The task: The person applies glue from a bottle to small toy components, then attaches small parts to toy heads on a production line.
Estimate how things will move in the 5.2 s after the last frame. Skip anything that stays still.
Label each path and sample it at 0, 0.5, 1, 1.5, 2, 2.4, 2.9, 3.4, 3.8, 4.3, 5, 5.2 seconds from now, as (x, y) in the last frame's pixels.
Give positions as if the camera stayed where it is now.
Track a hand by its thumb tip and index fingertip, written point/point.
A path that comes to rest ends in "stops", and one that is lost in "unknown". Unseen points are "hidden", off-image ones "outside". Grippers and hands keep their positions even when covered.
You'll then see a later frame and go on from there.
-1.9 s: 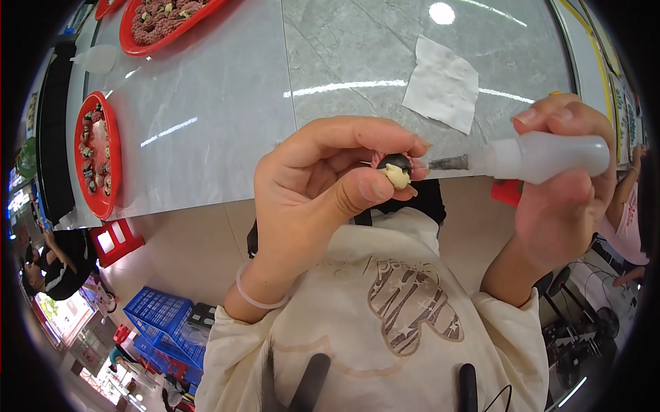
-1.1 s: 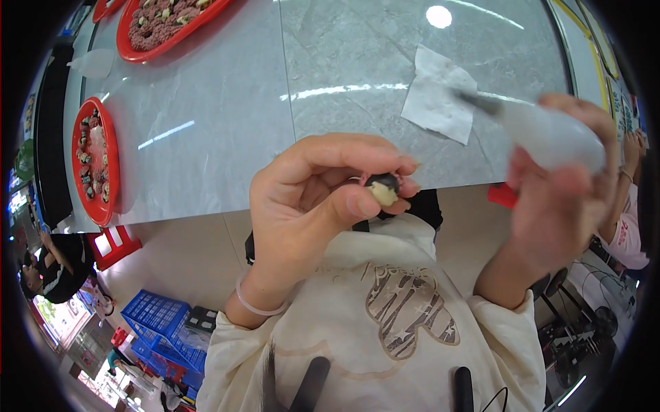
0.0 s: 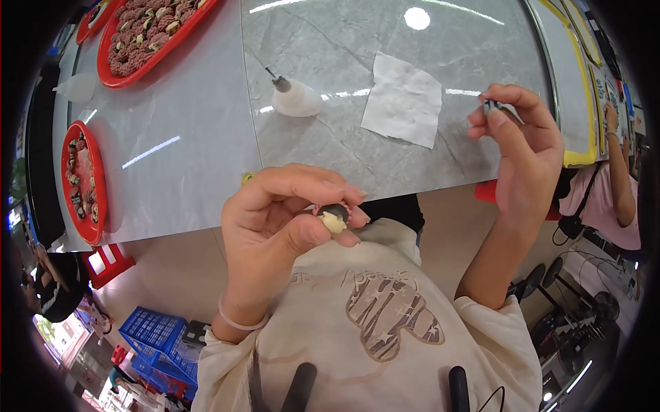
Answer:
pink, black and cream toy head: (333, 217) (352, 217) (350, 231) (324, 244) hidden hidden hidden hidden hidden hidden hidden hidden
small teal toy part with dark base: (491, 107) (385, 219) (364, 230) (321, 264) hidden hidden hidden hidden hidden hidden hidden hidden
left hand: (325, 234)/(332, 188) (349, 249)/(341, 187) (350, 274)/(337, 210) (338, 275)/(323, 212) (73, 172)/(62, 161) (75, 155)/(67, 145) (72, 165)/(69, 158) (78, 165)/(70, 155) (79, 161)/(70, 144) (83, 149)/(76, 129) (81, 158)/(71, 149) (82, 158)/(71, 146)
right hand: (498, 115)/(496, 92) (405, 233)/(403, 189) (384, 223)/(399, 228) (344, 271)/(342, 256) (451, 265)/(444, 189) (465, 162)/(465, 142) (436, 162)/(439, 151) (458, 160)/(461, 155) (453, 154)/(454, 149) (453, 158)/(456, 154) (453, 163)/(460, 159) (452, 164)/(458, 161)

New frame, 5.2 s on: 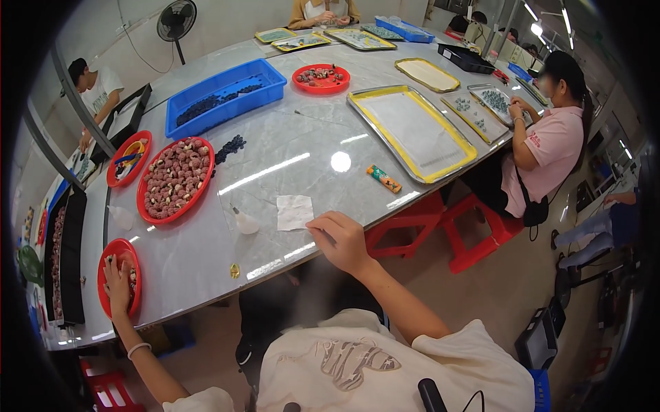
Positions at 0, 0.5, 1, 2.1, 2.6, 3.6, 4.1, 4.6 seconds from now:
orange and green tube: (384, 179) (384, 179) (384, 179) (329, 151) stops
yellow-taped metal tray with printed liner: (360, 39) (360, 39) (360, 39) (360, 39) (360, 39) (360, 39) (366, 38) (384, 41)
bunch of small teal toy parts: hidden hidden hidden hidden (361, 25) (361, 25) (363, 25) (376, 19)
left hand: (125, 264)/(114, 256) (127, 265)/(117, 256) (123, 271)/(114, 260) (122, 262)/(115, 260) (134, 312)/(129, 319) (196, 291)/(205, 302) (209, 313)/(218, 322) (250, 365)/(261, 373)
right hand: (317, 229)/(316, 226) (317, 228)/(314, 224) (343, 213)/(341, 206) (341, 161)/(330, 145) (364, 96)/(356, 90) (377, 35)/(375, 42) (374, 37)/(376, 41) (410, 44)/(411, 45)

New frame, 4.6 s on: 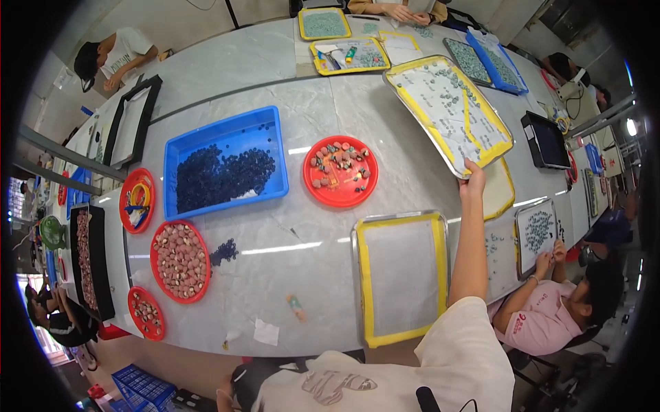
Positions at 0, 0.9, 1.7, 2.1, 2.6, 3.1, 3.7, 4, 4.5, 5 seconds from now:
yellow-taped metal tray with printed liner: (449, 111) (431, 271) (410, 281) (403, 282) (402, 285) (412, 277) (411, 289) (441, 235) (466, 88) (436, 81)
bunch of small teal toy parts: (450, 93) (423, 255) (319, 295) (313, 302) (299, 308) (313, 297) (328, 286) (315, 280) stops
left hand: (227, 364)/(232, 367) (239, 346)/(243, 352) (318, 284)/(306, 266) (317, 282)/(306, 264) (375, 295)/(375, 285) (334, 267)/(335, 260) (332, 285)/(331, 281) (296, 266)/(292, 257) (287, 275)/(271, 256) (289, 277)/(274, 258)
right hand: (468, 159)/(471, 154) (467, 333)/(472, 320) (439, 346)/(442, 338) (427, 353)/(432, 343) (427, 353)/(431, 343) (433, 350)/(442, 337) (431, 358)/(435, 350) (471, 330)/(477, 320) (481, 136)/(487, 129) (440, 105)/(444, 104)

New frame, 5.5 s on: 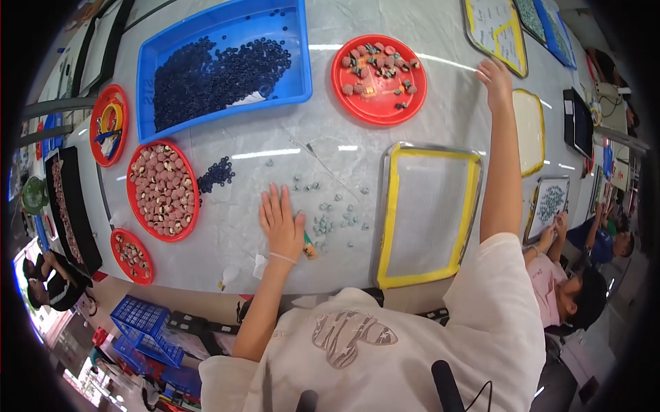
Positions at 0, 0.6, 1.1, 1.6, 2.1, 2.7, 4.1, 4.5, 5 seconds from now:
yellow-taped metal tray with plain white liner: (428, 216) (428, 216) (424, 219) (439, 224) (443, 222) (525, 156) (515, 134) stops
bunch of small teal toy parts: (330, 216) (330, 216) (330, 216) (349, 228) (338, 222) (351, 209) (333, 243) (319, 240) (317, 240)
left hand: (301, 216)/(284, 189) (301, 218)/(283, 193) (324, 208)/(310, 180) (364, 226)/(368, 199) (301, 186)/(295, 166) (342, 216)/(350, 199) (311, 315)/(317, 310) (280, 311)/(285, 307) (248, 310)/(256, 310)
right hand: (488, 62)/(488, 58) (426, 290)/(412, 298) (424, 288)/(424, 284) (446, 297)/(449, 282) (452, 296)/(457, 281) (512, 222)/(515, 214) (354, 233)/(355, 216) (323, 236)/(322, 219) (318, 240)/(317, 224)

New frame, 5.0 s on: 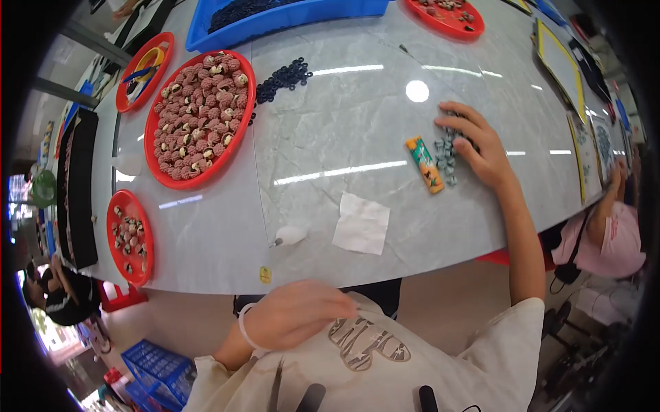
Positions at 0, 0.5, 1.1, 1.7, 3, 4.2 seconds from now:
bunch of small teal toy parts: (448, 152) (434, 153) (441, 154) (431, 173) (458, 181) (458, 181)
left hand: (330, 314)/(351, 310) (215, 283)/(223, 277) (227, 274)/(231, 268) (237, 273)/(239, 268) (226, 108)/(227, 101) (188, 149)/(191, 140)
right hand: (455, 137)/(444, 121) (435, 150)/(428, 138) (429, 150)/(423, 137) (427, 162)/(420, 148) (465, 180)/(462, 175) (462, 144)/(460, 136)

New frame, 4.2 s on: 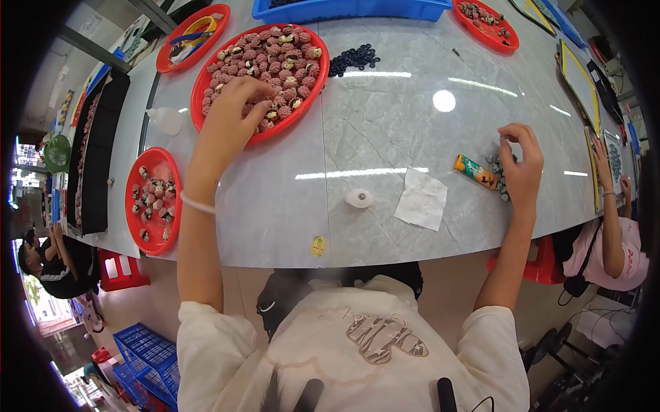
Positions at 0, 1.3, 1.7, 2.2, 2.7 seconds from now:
small teal toy part: (505, 139) (443, 256) (408, 273) (398, 267) (396, 265)
small dark plastic ring: hidden (408, 290) (398, 279) (391, 271) (389, 265)
left hand: (263, 101)/(267, 94) (397, 289)/(404, 271) (385, 277)/(392, 266) (380, 269)/(384, 259) (375, 263)/(382, 255)
right hand: (507, 142)/(506, 134) (453, 268)/(458, 244) (409, 284)/(422, 265) (417, 268)/(405, 252) (398, 284)/(398, 252)

